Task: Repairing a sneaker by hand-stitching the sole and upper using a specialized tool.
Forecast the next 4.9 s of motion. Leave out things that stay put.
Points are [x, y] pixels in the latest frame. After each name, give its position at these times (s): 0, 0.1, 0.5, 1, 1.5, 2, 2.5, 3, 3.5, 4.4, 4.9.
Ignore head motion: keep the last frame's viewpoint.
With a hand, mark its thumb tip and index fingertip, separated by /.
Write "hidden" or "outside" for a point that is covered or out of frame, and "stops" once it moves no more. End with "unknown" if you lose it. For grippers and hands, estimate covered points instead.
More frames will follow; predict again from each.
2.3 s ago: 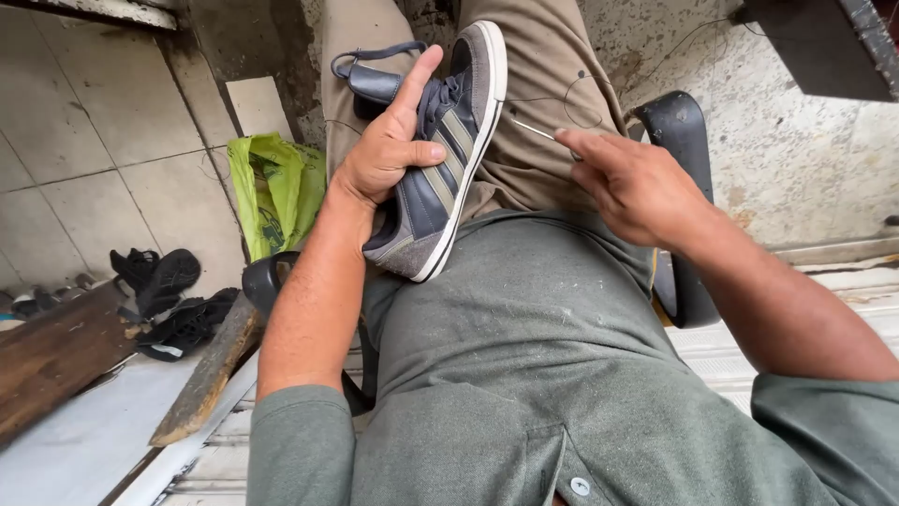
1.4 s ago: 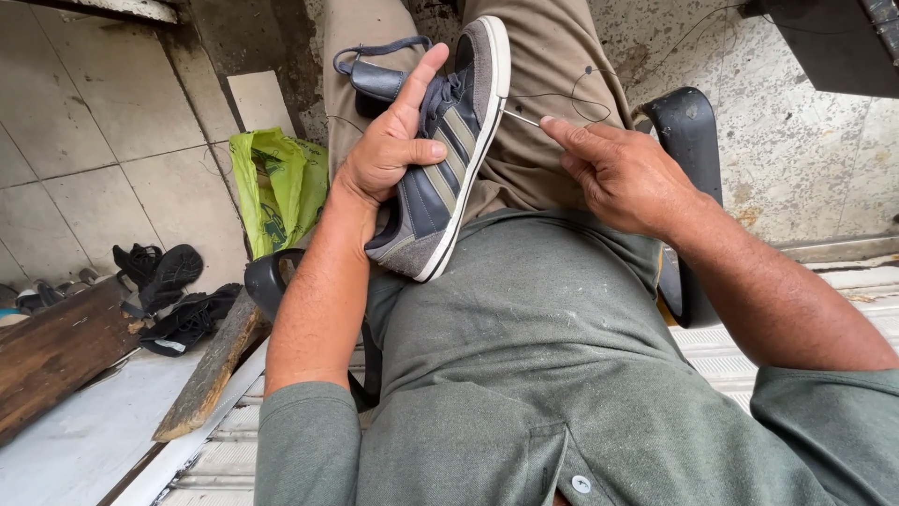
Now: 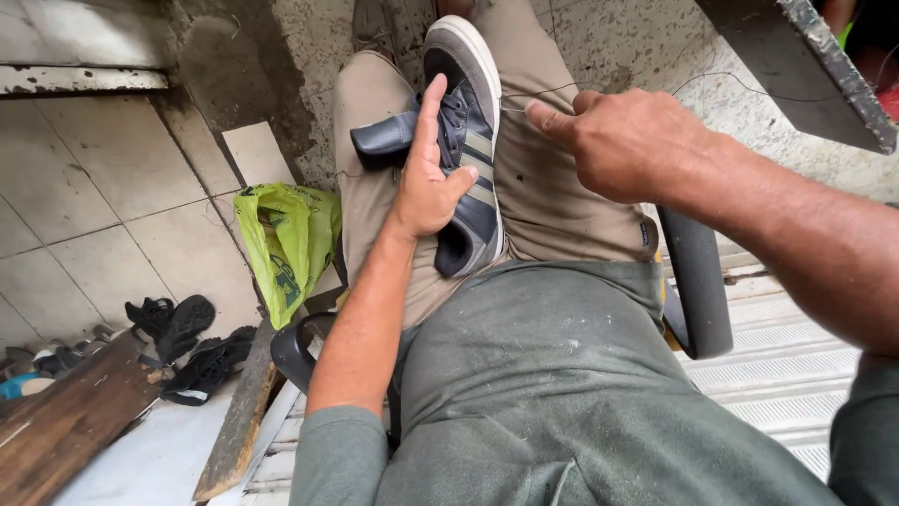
navy and gray striped sneaker: [466, 148] [464, 148] [462, 144] [461, 143] [461, 142] [458, 140] [457, 139] [456, 140] [461, 133] [486, 146] [493, 144]
orange-handled stitching awl: [541, 114] [531, 113] [523, 114] [537, 111] [539, 109] [536, 111] [534, 111] [535, 105] [580, 88] [582, 112] [586, 90]
thin black thread: [569, 86] [569, 86] [569, 86] [569, 86] [569, 86] [569, 86] [569, 86] [569, 86] [569, 86] [432, 164] hidden
left hand: [472, 167]/[437, 83] [469, 169]/[434, 82] [468, 169]/[432, 80] [466, 170]/[433, 83] [466, 169]/[437, 82] [462, 167]/[436, 81] [461, 166]/[436, 78] [459, 170]/[428, 73] [462, 157]/[429, 64] [402, 214]/[402, 215] [446, 186]/[397, 130]
right hand: [584, 132]/[525, 101] [573, 128]/[518, 104] [569, 118]/[509, 111] [556, 123]/[500, 112] [551, 121]/[495, 113] [552, 127]/[493, 116] [546, 125]/[487, 117] [545, 115]/[487, 105] [539, 106]/[506, 103] [539, 110]/[551, 109] [552, 99]/[565, 100]

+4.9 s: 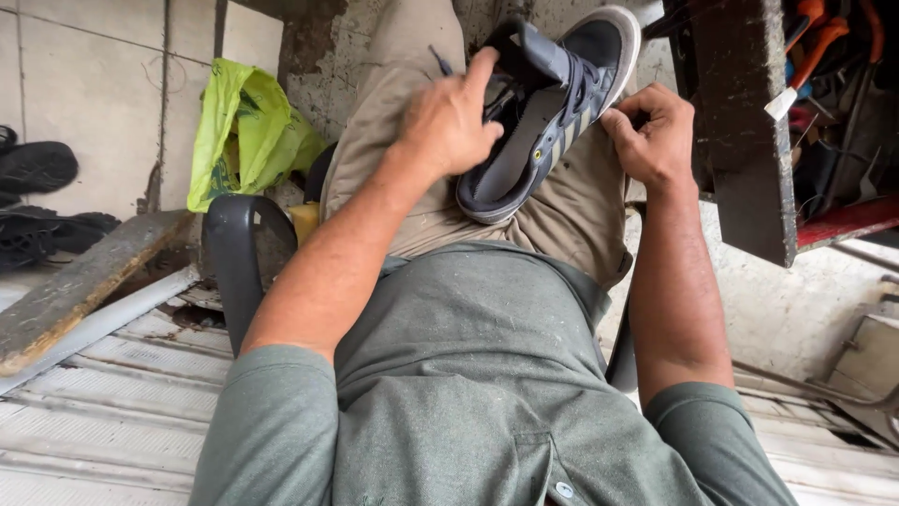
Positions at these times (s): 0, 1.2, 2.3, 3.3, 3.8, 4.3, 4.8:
navy and gray striped sneaker: [552, 119] [560, 123] [551, 117] [525, 115] [523, 112] [526, 113] [538, 123]
orange-handled stitching awl: [635, 119] [623, 133] [655, 143] [553, 254] stops
thin black thread: hidden hidden [589, 115] [600, 98] [594, 102] [600, 109] [623, 144]
left hand: [500, 129]/[489, 54] [584, 94]/[599, 113] [553, 131]/[557, 111] [521, 130]/[530, 120] [519, 128]/[529, 120] [520, 128]/[529, 121] [529, 139]/[539, 126]
right hand: [609, 112]/[618, 119] [597, 117]/[608, 125] [577, 120]/[642, 130] [633, 116]/[641, 109] [605, 117]/[631, 104] [617, 121]/[647, 120] [629, 192]/[657, 152]

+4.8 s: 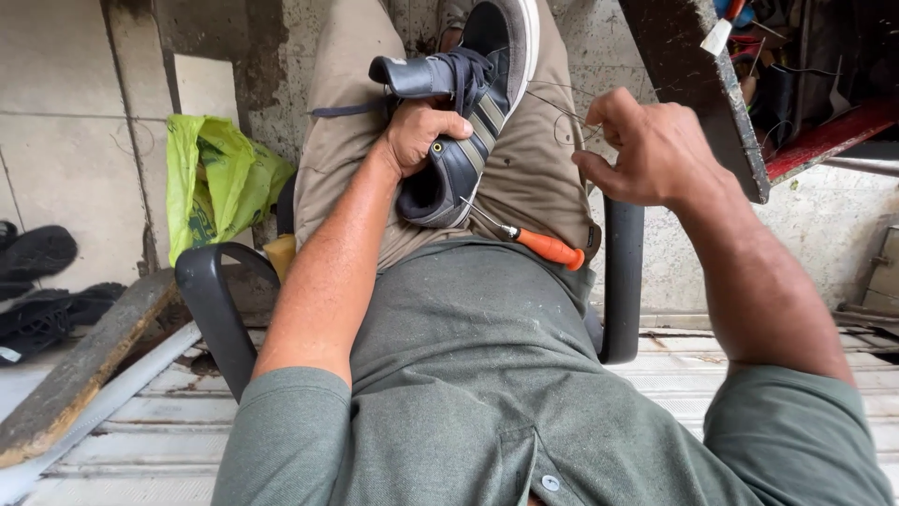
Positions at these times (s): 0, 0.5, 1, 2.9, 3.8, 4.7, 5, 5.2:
navy and gray striped sneaker: [473, 111] [468, 111] [470, 112] [455, 120] [460, 103] [453, 101] [450, 106] [448, 110]
thin black thread: [573, 110] [561, 67] [557, 118] [604, 91] hidden [506, 66] [502, 70] [496, 76]
left hand: [469, 129]/[478, 113] [465, 129]/[474, 129] [465, 140]/[465, 122] [357, 141]/[353, 149] [436, 156]/[437, 76] [361, 196]/[361, 229] [326, 254]/[326, 289] [315, 288]/[317, 322]
right hand: [579, 160]/[598, 114] [556, 131]/[612, 35] [576, 207]/[609, 202] [768, 97]/[794, 91] unknown

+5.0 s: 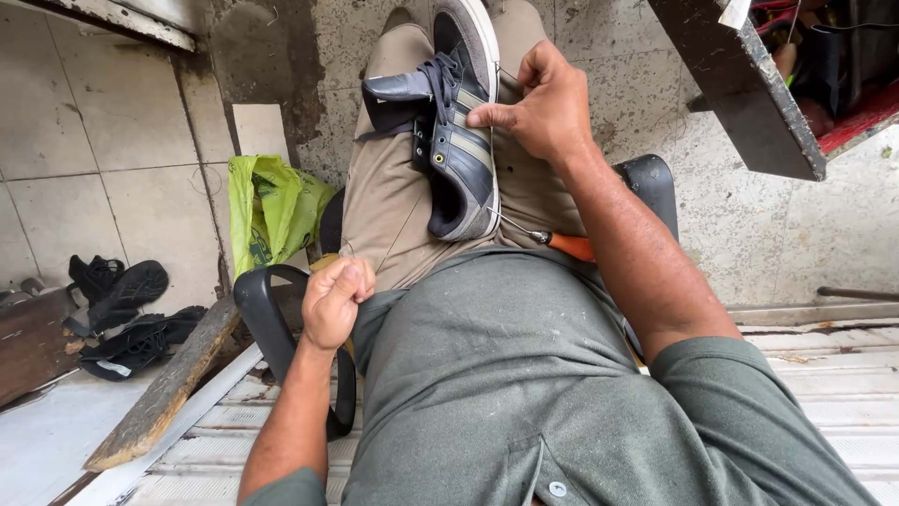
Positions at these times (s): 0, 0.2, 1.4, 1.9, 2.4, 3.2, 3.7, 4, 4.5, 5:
navy and gray striped sneaker: [461, 118] [460, 122] [458, 117] [467, 107] [435, 190] [457, 137] stops
orange-handled stitching awl: [553, 240] [553, 240] [553, 240] [567, 236] [573, 232] [557, 173] [545, 156] stops
thin black thread: [510, 76] [504, 83] [553, 64] stops
left hand: [354, 267]/[357, 300] [347, 299]/[352, 330] [272, 306]/[173, 283] [477, 108]/[465, 100] [423, 175]/[431, 157] [448, 137]/[446, 104] [448, 139]/[443, 97] stops
right hand: [467, 118]/[533, 91] [466, 123]/[526, 90] [520, 159]/[555, 99] [562, 253]/[571, 236] [580, 258]/[576, 225] [563, 193]/[563, 166] [551, 172]/[546, 145] stops

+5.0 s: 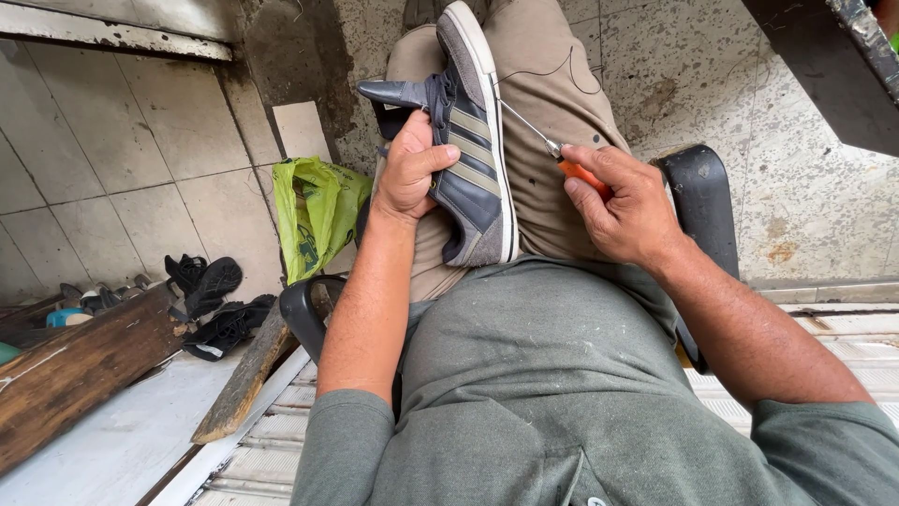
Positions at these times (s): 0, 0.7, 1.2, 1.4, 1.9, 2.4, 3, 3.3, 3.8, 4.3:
navy and gray striped sneaker: [469, 138] [470, 133] [470, 126] [467, 120] [465, 115] [466, 113] [471, 119] [464, 107] [455, 120] [506, 129]
orange-handled stitching awl: [565, 160] [577, 110] [550, 74] [539, 80] [545, 96] [543, 95] [526, 92] [592, 86] [587, 78] [585, 90]
thin black thread: [569, 59] [569, 59] [569, 59] [569, 59] [569, 59] [569, 59] [569, 59] [569, 59] [496, 113] [435, 158]
left hand: [457, 147]/[449, 98] [464, 144]/[453, 97] [464, 143]/[458, 91] [459, 139]/[455, 79] [456, 138]/[457, 82] [455, 135]/[456, 77] [462, 140]/[459, 86] [462, 129]/[446, 75] [456, 124]/[432, 95] [439, 179]/[405, 138]
right hand: [570, 177]/[560, 147] [598, 131]/[574, 99] [583, 86]/[551, 78] [583, 96]/[545, 80] [606, 124]/[550, 95] [624, 128]/[547, 95] [557, 98]/[527, 82] [512, 84]/[533, 85] [523, 89]/[541, 90] [545, 92]/[565, 91]

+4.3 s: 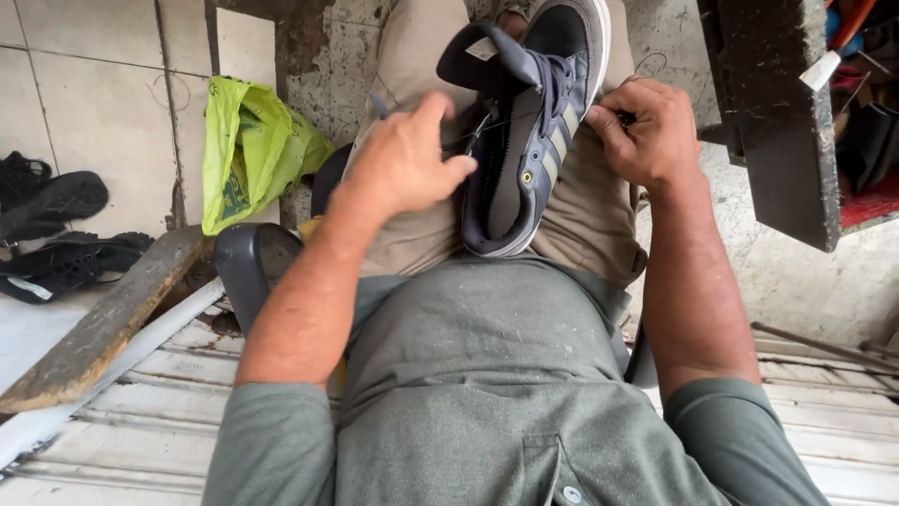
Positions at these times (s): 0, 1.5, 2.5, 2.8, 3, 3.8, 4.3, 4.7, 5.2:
navy and gray striped sneaker: [538, 129] [530, 134] [515, 132] [504, 131] [505, 133] stops
orange-handled stitching awl: [627, 119] [645, 124] [746, 144] [569, 206] [559, 221] [527, 259] stops
thin black thread: [471, 134] hidden [600, 118] [601, 93] [601, 93] [594, 94] [616, 99] [623, 93] [618, 158]
left hand: [471, 156]/[443, 102] [569, 107]/[567, 91] [525, 150]/[524, 119] [503, 144]/[511, 121] [503, 146]/[514, 121] [500, 148]/[514, 120] [503, 148]/[519, 119] [502, 150]/[512, 131] [504, 148]/[513, 133]
right hand: [587, 108]/[602, 114] [588, 105]/[597, 107] [598, 138]/[681, 132] [547, 228]/[556, 177] [551, 239]/[550, 206] [609, 90]/[632, 96] [621, 203]/[648, 185] [621, 155]/[709, 33] [658, 286]/[671, 236]

